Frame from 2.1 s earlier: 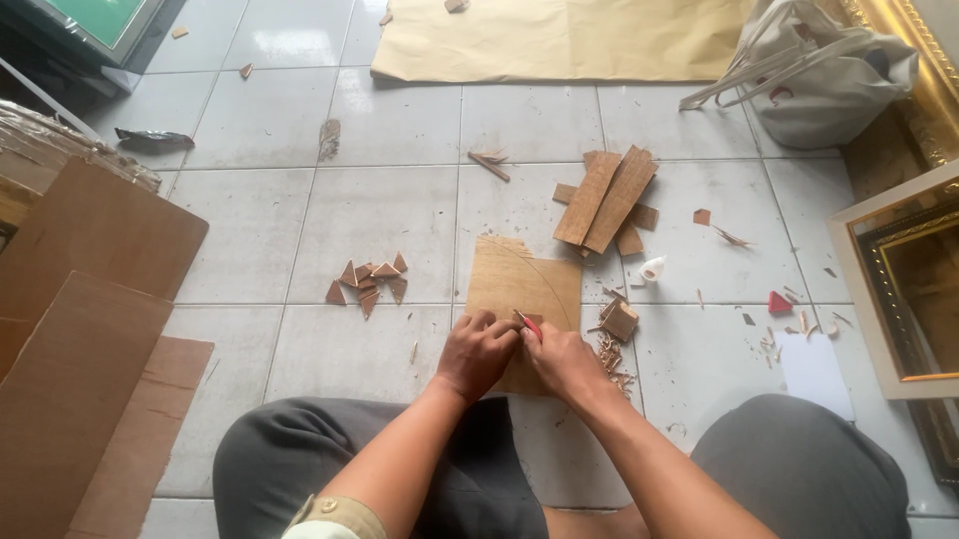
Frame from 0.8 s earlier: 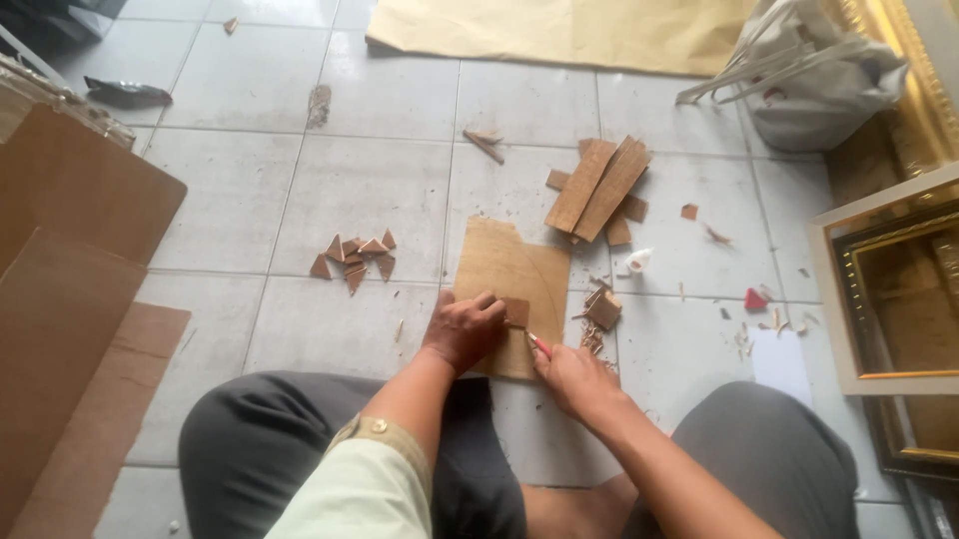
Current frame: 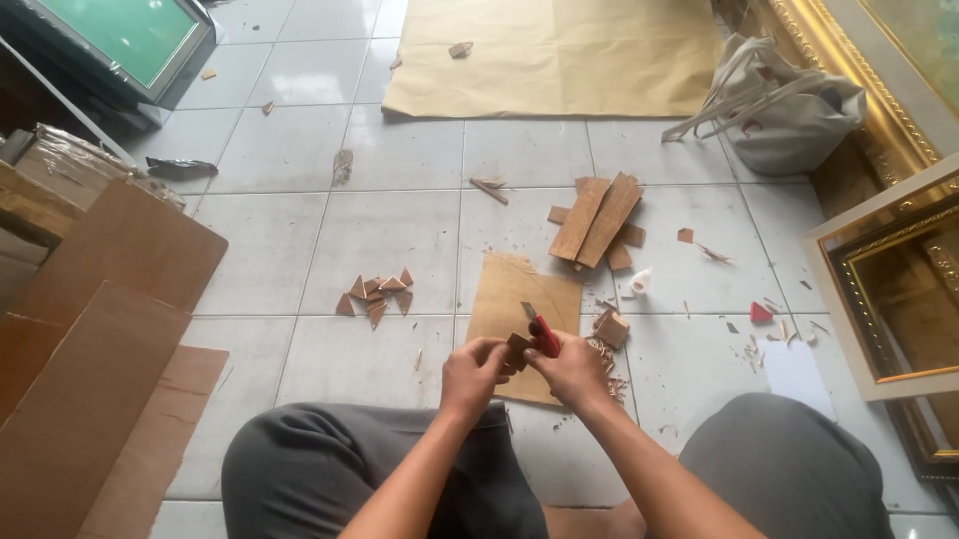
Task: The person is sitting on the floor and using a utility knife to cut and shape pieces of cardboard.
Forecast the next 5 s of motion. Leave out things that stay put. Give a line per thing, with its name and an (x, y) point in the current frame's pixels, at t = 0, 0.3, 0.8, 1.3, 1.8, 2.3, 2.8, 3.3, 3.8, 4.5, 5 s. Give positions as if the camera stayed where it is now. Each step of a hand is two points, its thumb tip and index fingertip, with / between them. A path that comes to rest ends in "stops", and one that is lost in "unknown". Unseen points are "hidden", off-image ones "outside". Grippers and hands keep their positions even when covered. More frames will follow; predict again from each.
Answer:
red utility knife: (542, 332) (539, 327) (541, 324) (514, 336) (504, 361) (511, 369) (511, 365) (508, 368) (501, 366) (535, 367) (537, 351)
small brown cardboard piece: (515, 352) (514, 344) (489, 344) (494, 343) (483, 355) (481, 355) (482, 354) (481, 355) (482, 359) (483, 359) (512, 368)
left hand: (505, 346)/(510, 347) (512, 357)/(506, 351) (493, 345)/(487, 338) (493, 331)/(501, 365) (473, 346)/(485, 362) (475, 351)/(481, 360) (475, 352)/(483, 362) (475, 353)/(482, 362) (475, 356)/(482, 366) (474, 352)/(481, 370) (518, 364)/(509, 387)
right hand: (531, 351)/(533, 344) (526, 351)/(528, 346) (522, 339)/(527, 342) (510, 347)/(507, 357) (506, 359)/(523, 387) (507, 369)/(523, 391) (504, 367)/(523, 392) (504, 364)/(522, 395) (497, 365)/(519, 392) (526, 360)/(539, 390) (517, 370)/(527, 381)

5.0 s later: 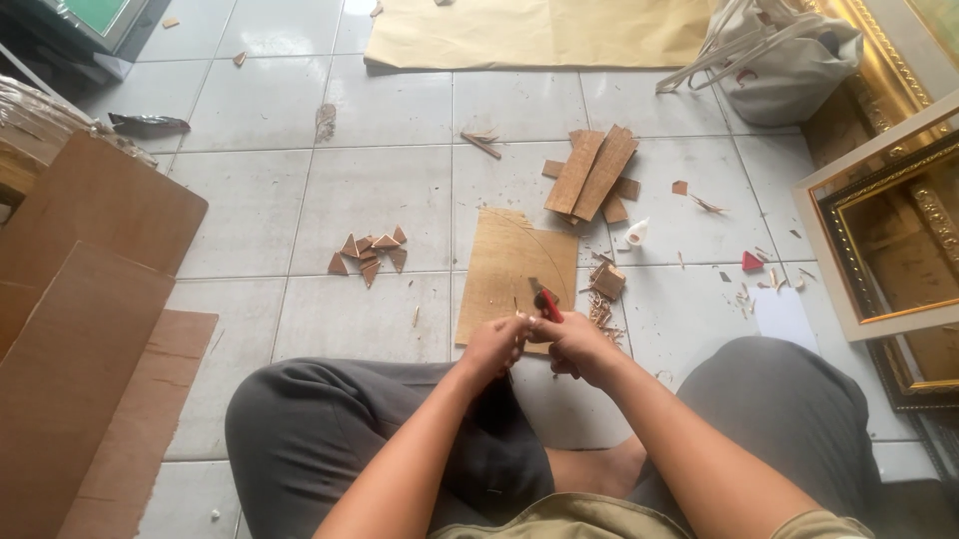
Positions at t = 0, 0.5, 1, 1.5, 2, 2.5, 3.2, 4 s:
red utility knife: (547, 304) (544, 303) (530, 292) (529, 328) stops
small brown cardboard piece: (521, 322) (523, 314) (498, 329) stops
left hand: (527, 318)/(518, 341) (521, 313)/(526, 331) (494, 321)/(500, 332) (491, 319)/(498, 327) (492, 316)/(496, 325) (492, 313)/(486, 323) stops
right hand: (528, 323)/(537, 333) (526, 315)/(529, 329) (531, 300)/(531, 320) (522, 329)/(541, 350) stops

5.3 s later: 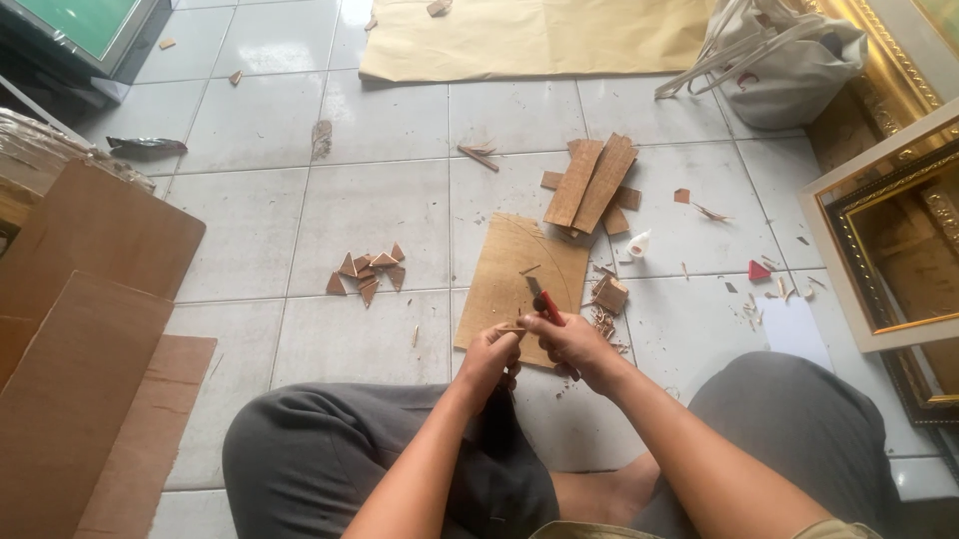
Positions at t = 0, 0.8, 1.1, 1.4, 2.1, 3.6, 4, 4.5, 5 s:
red utility knife: (547, 305) (531, 315) (515, 319) (514, 317) (526, 346) (602, 288) (584, 299) (573, 300) (552, 302)
small brown cardboard piece: (512, 329) (505, 320) (503, 318) (504, 315) (508, 334) (367, 284) hidden hidden hidden
brown cardboard triangle: (549, 314) (549, 314) (549, 314) (549, 314) (549, 314) (549, 314) (560, 332) (527, 315) (514, 318)
left hand: (517, 343)/(527, 334) (493, 333)/(497, 329) (492, 328)/(493, 331) (493, 332)/(492, 333) (492, 336)/(491, 333) (407, 307)/(379, 293) (520, 366)/(523, 347) (533, 329)/(518, 319) (511, 332)/(493, 304)
right hand: (523, 322)/(533, 328) (530, 324)/(529, 343) (521, 331)/(529, 343) (517, 329)/(525, 343) (524, 359)/(538, 378) (575, 312)/(585, 305) (558, 330)/(581, 319) (538, 323)/(560, 319) (526, 331)/(534, 322)

